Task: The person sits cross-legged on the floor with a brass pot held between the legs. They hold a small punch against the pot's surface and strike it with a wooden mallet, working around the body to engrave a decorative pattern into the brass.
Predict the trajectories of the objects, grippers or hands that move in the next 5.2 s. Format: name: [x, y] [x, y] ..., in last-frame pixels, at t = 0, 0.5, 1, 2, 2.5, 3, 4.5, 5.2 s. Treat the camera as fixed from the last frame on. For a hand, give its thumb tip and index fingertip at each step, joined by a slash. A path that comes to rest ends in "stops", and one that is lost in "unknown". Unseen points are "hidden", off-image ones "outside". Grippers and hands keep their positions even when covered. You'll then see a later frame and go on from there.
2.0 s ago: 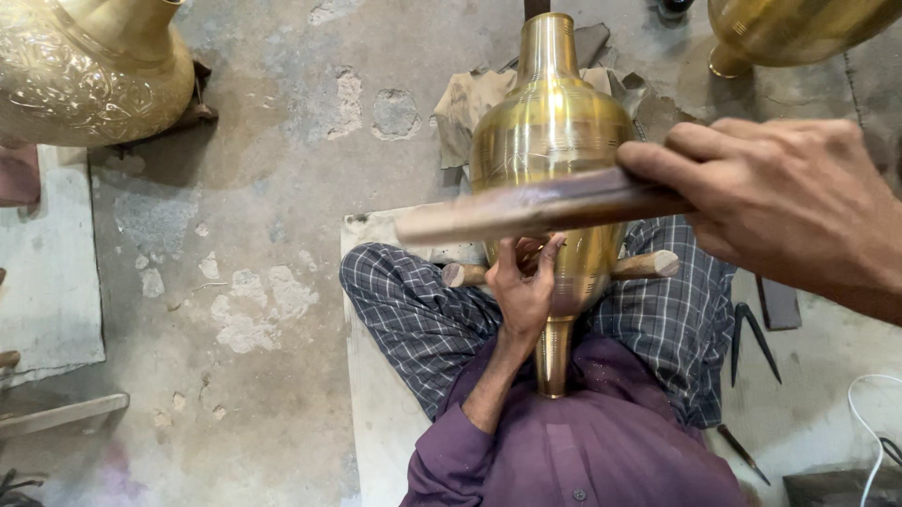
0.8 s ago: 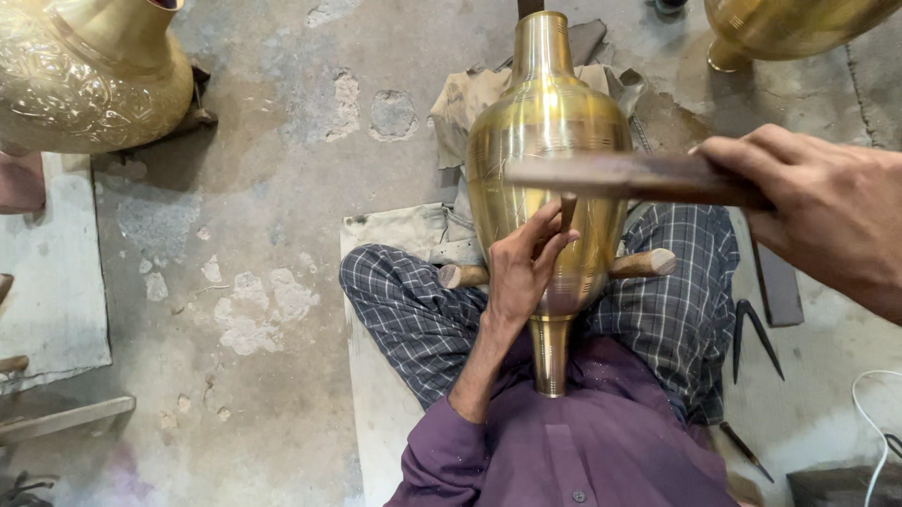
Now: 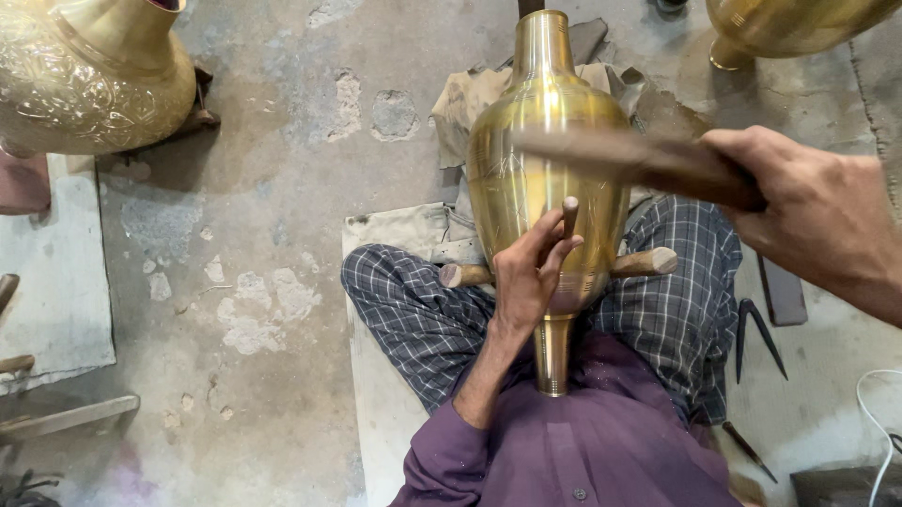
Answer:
wooden mallet stick: [669, 163] [664, 194] [661, 195] [665, 207] [664, 221] [663, 223] [784, 95] [521, 52]
small engraving punch: [569, 218] [568, 229] [567, 229] [566, 241] [558, 264] [558, 265] [471, 165] [480, 149]
left hand: [574, 241]/[563, 204] [573, 242]/[563, 215] [572, 243]/[562, 211] [574, 250]/[560, 226] [579, 254]/[571, 238] [575, 256]/[562, 236] [497, 173]/[448, 151] [504, 150]/[467, 141]
right hand: [724, 197]/[708, 140] [738, 197]/[710, 157] [742, 210]/[706, 165] [738, 214]/[704, 173] [738, 212]/[701, 185] [746, 226]/[704, 180] [733, 206]/[757, 164] [628, 110]/[578, 17]

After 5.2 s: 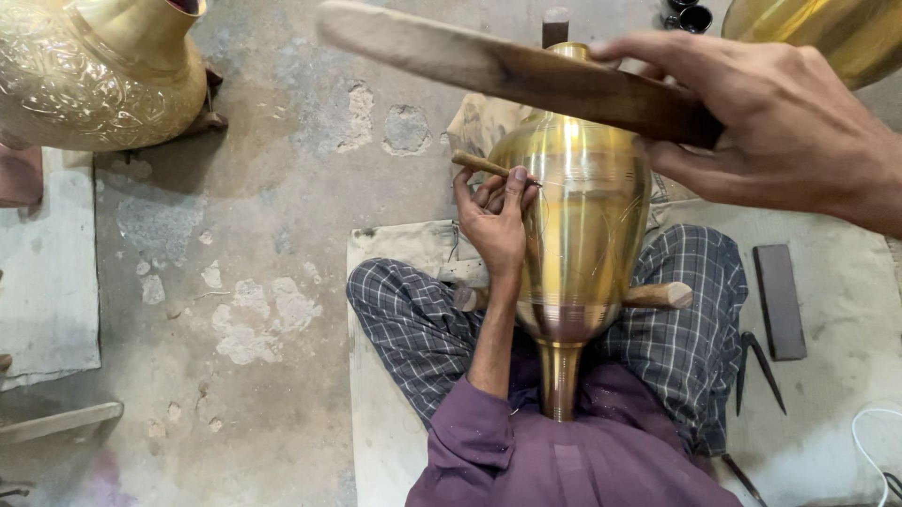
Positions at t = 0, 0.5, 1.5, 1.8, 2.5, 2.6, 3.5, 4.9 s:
wooden mallet stick: [550, 82] [493, 83] [493, 75] [484, 70] [514, 87] [497, 72] [541, 83] [530, 72]
small engraving punch: [493, 169] [492, 169] [496, 167] [497, 166] [501, 165] [502, 164] [507, 162] [513, 162]
left hand: [517, 172]/[480, 160] [518, 171]/[486, 161] [521, 172]/[487, 157] [523, 168]/[492, 156] [526, 169]/[496, 153] [527, 169]/[496, 155] [531, 169]/[500, 152] [539, 169]/[508, 151]
right hand: [651, 144]/[609, 52] [562, 62]/[485, 38] [560, 66]/[484, 34] [557, 69]/[499, 40] [568, 74]/[523, 53] [563, 72]/[508, 43] [576, 70]/[538, 36] [581, 62]/[543, 36]

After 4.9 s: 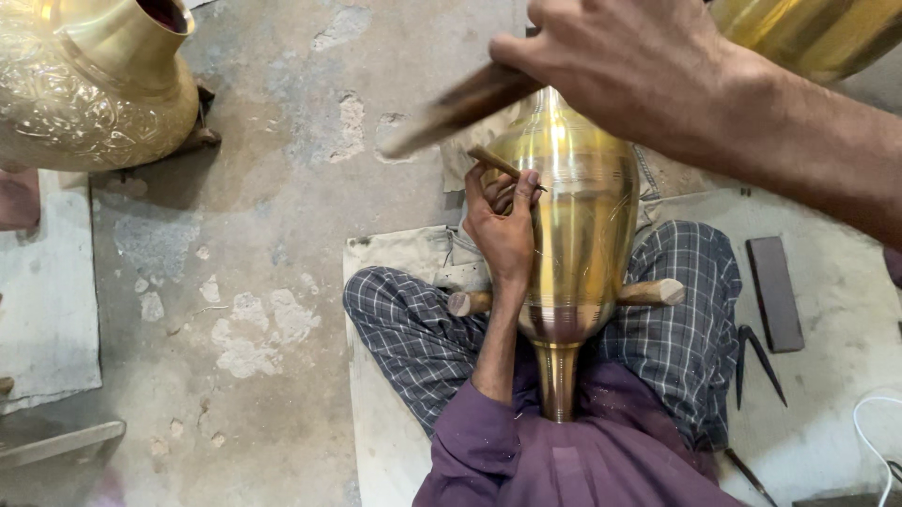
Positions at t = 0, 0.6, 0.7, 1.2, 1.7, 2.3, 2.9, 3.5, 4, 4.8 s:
wooden mallet stick: [514, 77] [518, 62] [558, 88] [562, 88] [566, 89] [570, 90] [545, 75] [564, 56] [574, 59] [586, 63]
small engraving punch: [503, 166] [509, 166] [511, 166] [511, 165] [515, 166] [521, 166] [524, 165] [531, 165] [535, 164] [543, 165]
left hand: [530, 173]/[498, 156] [535, 177]/[503, 154] [536, 176]/[504, 153] [536, 177]/[502, 153] [539, 179]/[508, 155] [545, 180]/[510, 150] [546, 182]/[513, 153] [551, 180]/[523, 153] [556, 180]/[530, 151] [561, 185]/[538, 155]
right hand: [564, 66]/[526, 42] [593, 55]/[561, 34] [598, 59]/[564, 38] [607, 70]/[554, 36] [607, 82]/[564, 50] [615, 69]/[573, 48] [633, 71]/[588, 49] [665, 63]/[617, 39] [682, 71]/[630, 45] [689, 90]/[643, 49]

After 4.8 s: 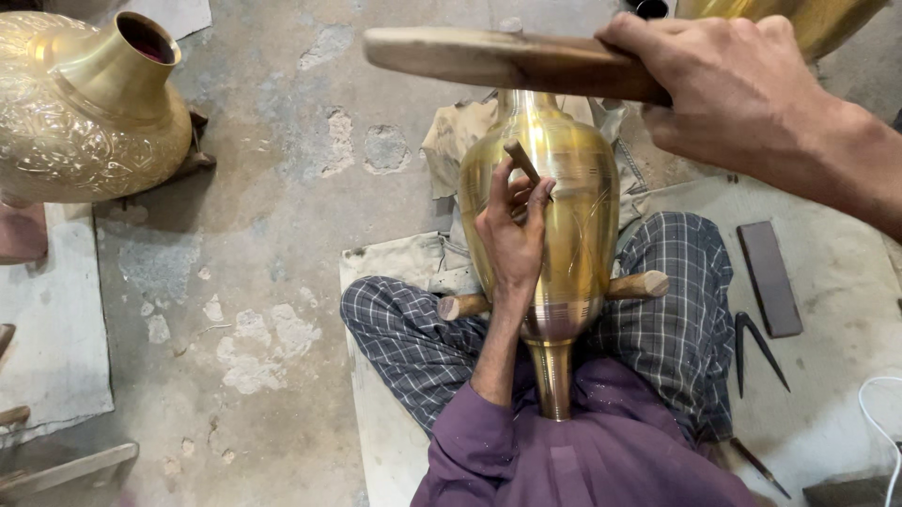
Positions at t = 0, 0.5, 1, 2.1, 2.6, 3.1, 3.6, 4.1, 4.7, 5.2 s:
wooden mallet stick: [557, 65] [572, 51] [593, 73] [620, 54] [628, 57] [639, 105] [643, 112] [645, 115] [658, 76] [661, 91]
small engraving punch: [527, 166] [530, 163] [534, 163] [554, 163] [556, 164] [557, 166] [560, 167] [562, 168] [567, 171] [572, 172]
left hand: [546, 185]/[521, 157] [549, 182]/[525, 153] [550, 182]/[526, 151] [567, 192]/[549, 156] [568, 192]/[552, 155] [568, 194]/[550, 155] [570, 194]/[554, 155] [571, 196]/[557, 154] [573, 200]/[563, 157] [575, 203]/[567, 159]
right hand: [659, 84]/[611, 48] [674, 69]/[634, 42] [678, 79]/[647, 40] [692, 113]/[673, 59] [705, 122]/[684, 70] [723, 128]/[699, 74] [702, 146]/[678, 76] [710, 137]/[690, 86] [726, 135]/[702, 74] [720, 143]/[701, 79]

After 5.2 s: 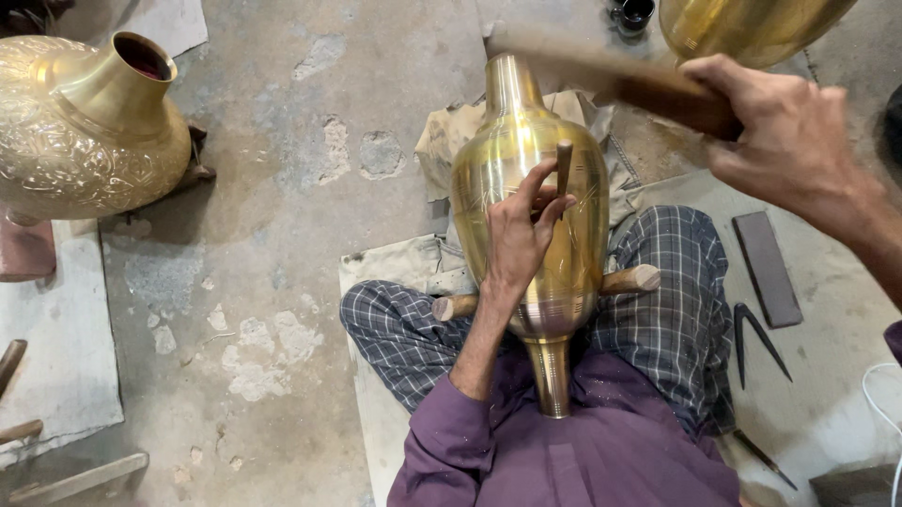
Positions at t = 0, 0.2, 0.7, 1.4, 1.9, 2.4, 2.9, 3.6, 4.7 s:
wooden mallet stick: [648, 87] [652, 119] [660, 133] [661, 151] [668, 159] [669, 165] [677, 174] [718, 156] [681, 196]
small engraving punch: [564, 170] [569, 173] [575, 176] [587, 181] [592, 185] [596, 191] [599, 194] [604, 197] [604, 210]
left hand: [569, 201]/[559, 158] [569, 202]/[564, 159] [572, 204]/[568, 162] [583, 211]/[585, 165] [581, 215]/[587, 166] [583, 218]/[595, 172] [584, 224]/[595, 176] [584, 231]/[597, 181] [586, 238]/[602, 189]
right hand: [709, 137]/[686, 74] [724, 135]/[692, 90] [717, 149]/[697, 106] [717, 181]/[703, 131] [716, 194]/[706, 142] [719, 207]/[711, 154] [715, 211]/[715, 175] [718, 217]/[724, 161] [722, 239]/[721, 180]

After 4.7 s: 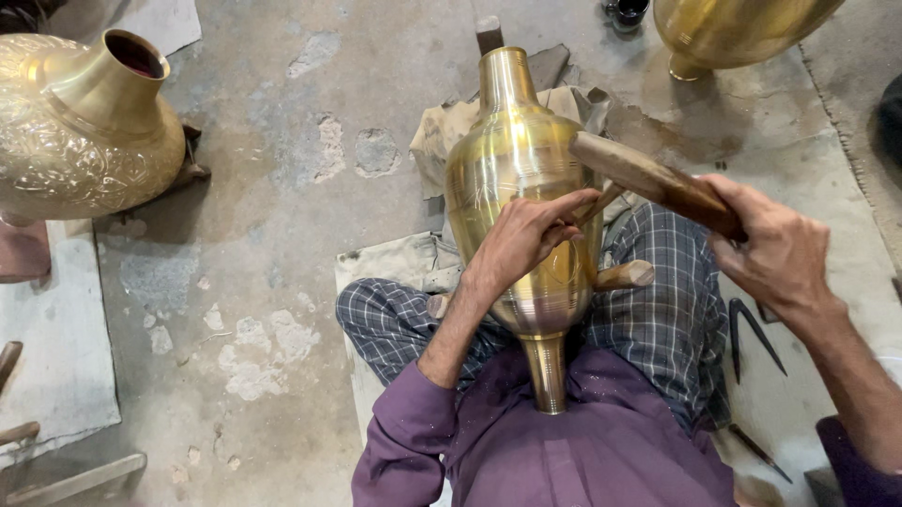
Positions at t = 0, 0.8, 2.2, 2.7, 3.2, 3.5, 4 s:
wooden mallet stick: [676, 192] [679, 193] [698, 183] [696, 192] [676, 206] [690, 193] [686, 203]
small engraving punch: [599, 206] [597, 211] [593, 215] [586, 220] stops
left hand: [582, 234]/[597, 185] [578, 241]/[595, 195] [576, 243]/[588, 197] [572, 246]/[582, 202] stops

